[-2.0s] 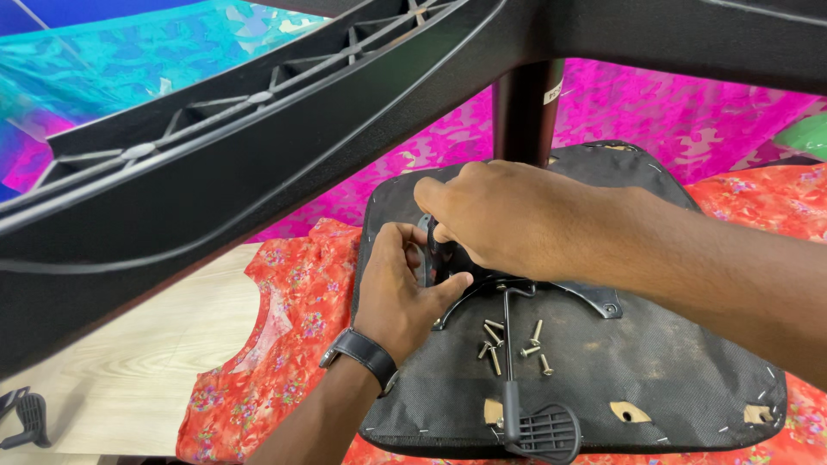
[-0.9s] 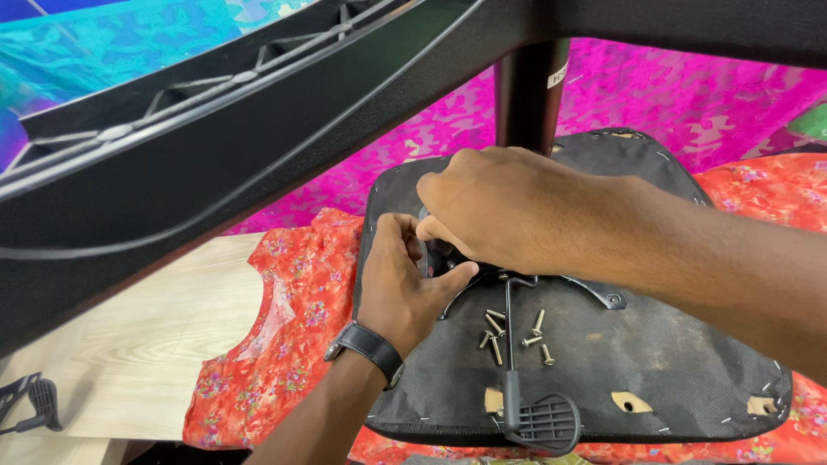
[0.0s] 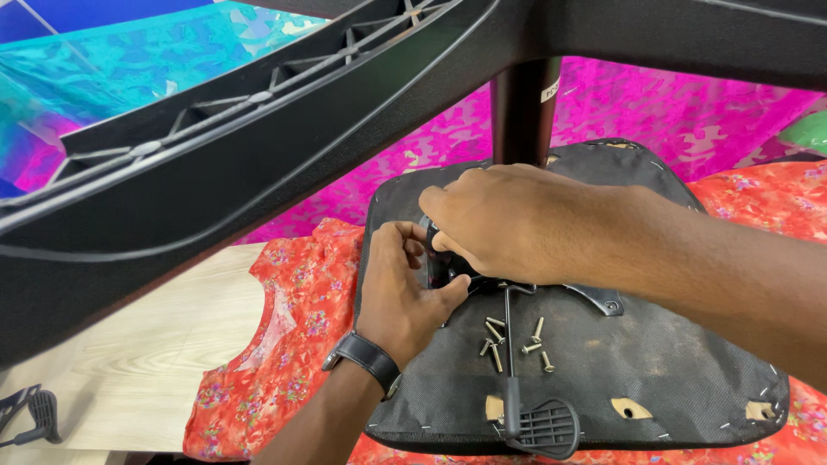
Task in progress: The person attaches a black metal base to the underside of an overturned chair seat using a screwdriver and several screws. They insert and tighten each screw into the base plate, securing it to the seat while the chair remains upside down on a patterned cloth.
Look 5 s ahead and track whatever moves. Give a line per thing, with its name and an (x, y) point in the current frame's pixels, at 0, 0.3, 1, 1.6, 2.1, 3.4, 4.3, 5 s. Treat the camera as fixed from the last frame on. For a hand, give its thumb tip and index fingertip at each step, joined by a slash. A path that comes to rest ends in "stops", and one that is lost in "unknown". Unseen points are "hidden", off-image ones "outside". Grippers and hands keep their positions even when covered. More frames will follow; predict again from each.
left hand: (466, 279)/(425, 236) (470, 280)/(424, 249) (465, 277)/(430, 232) (447, 273)/(422, 229) (447, 278)/(430, 260) (465, 292)/(433, 263) (459, 287)/(426, 258) (449, 278)/(425, 234)
right hand: (445, 246)/(465, 231) (448, 248)/(422, 244) (464, 252)/(459, 227) (446, 245)/(433, 215) (430, 242)/(479, 224) (425, 252)/(423, 247) (455, 240)/(456, 234) (451, 253)/(430, 212)

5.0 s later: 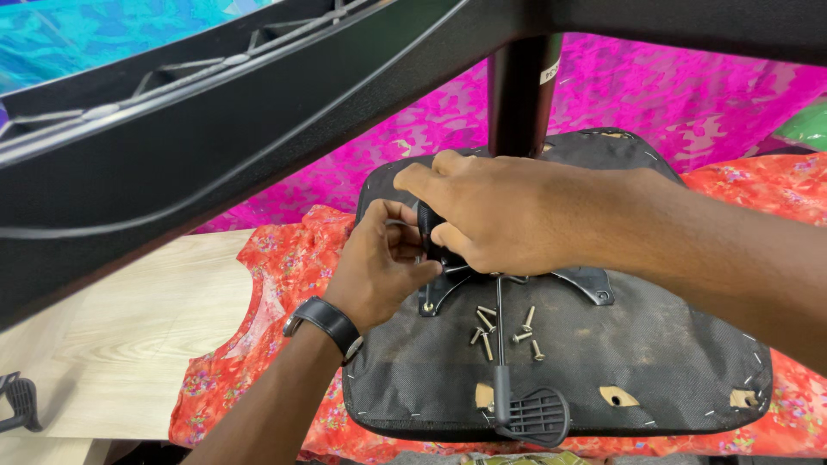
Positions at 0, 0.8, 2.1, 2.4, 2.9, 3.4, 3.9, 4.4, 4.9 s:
black-handled screwdriver: (430, 234) (435, 246) (433, 244) (430, 238) (440, 244) (443, 235) (442, 249) (442, 232) (444, 239)
left hand: (444, 267)/(420, 222) (464, 275)/(423, 248) (452, 275)/(422, 252) (443, 279)/(438, 240) (465, 275)/(428, 248) (442, 270)/(436, 240) (470, 282)/(425, 252) (443, 267)/(442, 237) (463, 275)/(425, 253)
right hand: (447, 241)/(427, 199) (409, 230)/(479, 216) (415, 211)/(473, 203) (438, 232)/(437, 210) (415, 223)/(500, 214) (467, 231)/(457, 204) (417, 234)/(487, 216) (465, 234)/(441, 210) (456, 221)/(454, 226)

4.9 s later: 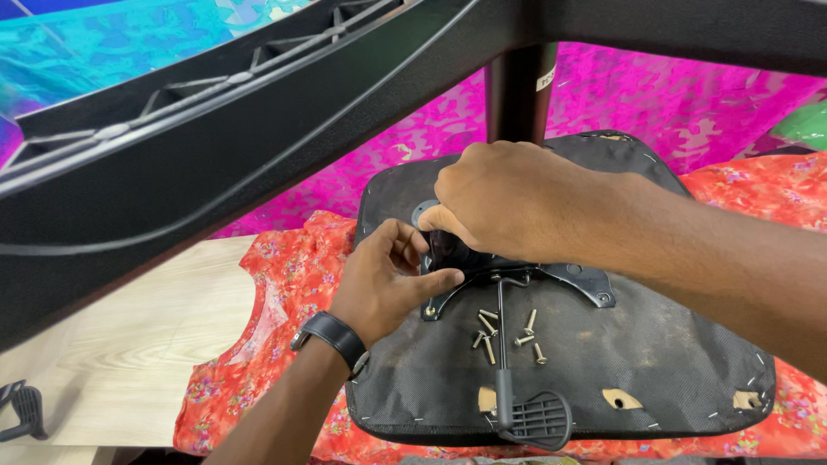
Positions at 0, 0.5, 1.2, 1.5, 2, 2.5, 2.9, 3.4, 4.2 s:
left hand: (459, 281)/(421, 259) (456, 279)/(432, 261) (443, 287)/(423, 253) (455, 278)/(421, 254) (432, 279)/(428, 238) (454, 276)/(417, 224) (435, 273)/(436, 239) (448, 270)/(420, 246) (448, 272)/(423, 245)
right hand: (450, 227)/(448, 232) (450, 219)/(442, 221) (447, 246)/(476, 224) (419, 241)/(429, 225) (448, 234)/(431, 212) (404, 236)/(473, 229) (439, 230)/(404, 223) (410, 240)/(435, 229) (419, 231)/(453, 225)

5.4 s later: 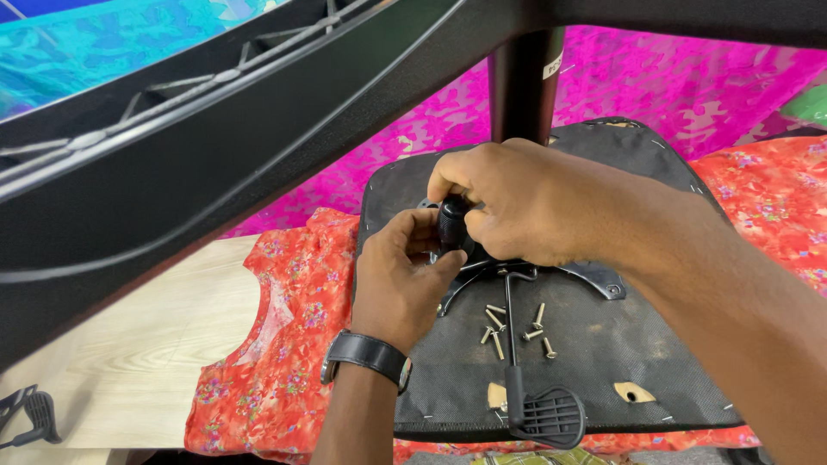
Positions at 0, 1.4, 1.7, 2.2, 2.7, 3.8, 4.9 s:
black-handled screwdriver: (451, 227) (450, 239) (449, 235) (447, 239) (448, 236) (449, 251) (447, 257)
left hand: (460, 256)/(445, 226) (456, 262)/(426, 231) (453, 268)/(422, 222) (462, 266)/(419, 234) (455, 273)/(431, 244) (448, 314)/(432, 298) (454, 298)/(436, 295)
right hand: (491, 219)/(455, 210) (424, 225)/(411, 181) (465, 219)/(454, 206) (445, 212)/(491, 212) (455, 222)/(464, 221) (437, 225)/(500, 230) (440, 244)/(498, 244)

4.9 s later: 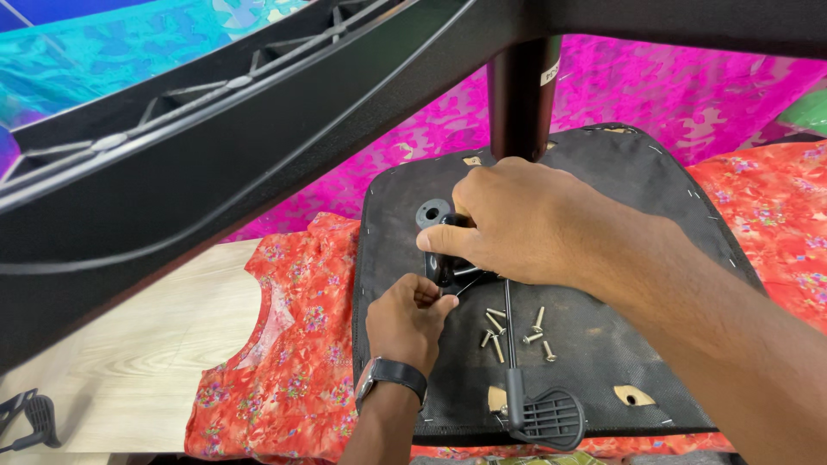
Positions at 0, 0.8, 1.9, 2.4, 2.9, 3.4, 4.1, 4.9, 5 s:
black-handled screwdriver: (446, 257) (439, 258) (439, 251) (436, 241) (434, 248) (438, 252) (439, 241) (453, 244) (446, 241)
left hand: (453, 299)/(435, 296) (449, 298)/(428, 296) (448, 291)/(430, 293) (440, 296)/(418, 274) (446, 302)/(427, 270) (452, 287)/(428, 284) (439, 297)/(433, 293) (448, 293)/(438, 290) (446, 289)/(439, 283)
right hand: (440, 244)/(497, 244) (411, 248)/(481, 239) (411, 224)/(475, 226) (457, 224)/(435, 203) (431, 242)/(439, 220) (430, 239)/(474, 225) (457, 222)/(440, 209) (460, 230)/(433, 189) (465, 229)/(428, 195)

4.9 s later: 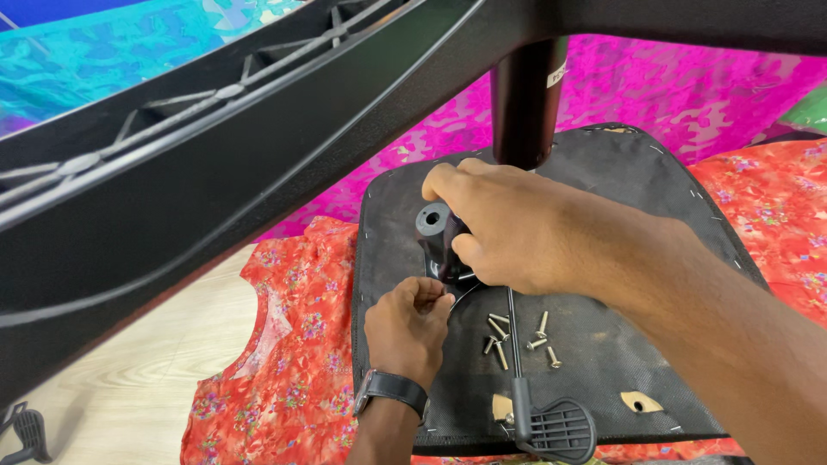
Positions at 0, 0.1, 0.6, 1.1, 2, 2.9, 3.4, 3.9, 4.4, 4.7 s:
black-handled screwdriver: (452, 248) (445, 245) (446, 258) (435, 234) (453, 244) (454, 254) (442, 245) (452, 257) (459, 250) (450, 264)
left hand: (448, 297)/(438, 294) (446, 293)/(439, 287) (469, 300)/(431, 292) (439, 288)/(432, 298) (449, 294)/(436, 290) (453, 292)/(434, 289) (440, 293)/(434, 269) (451, 295)/(436, 292) (456, 310)/(436, 284) (456, 300)/(437, 294)
right hand: (460, 235)/(432, 193) (465, 233)/(427, 199) (429, 237)/(482, 230) (463, 230)/(434, 186) (422, 240)/(441, 182) (443, 223)/(516, 233) (465, 235)/(469, 221) (443, 235)/(490, 221) (469, 238)/(498, 242) (441, 238)/(509, 247)

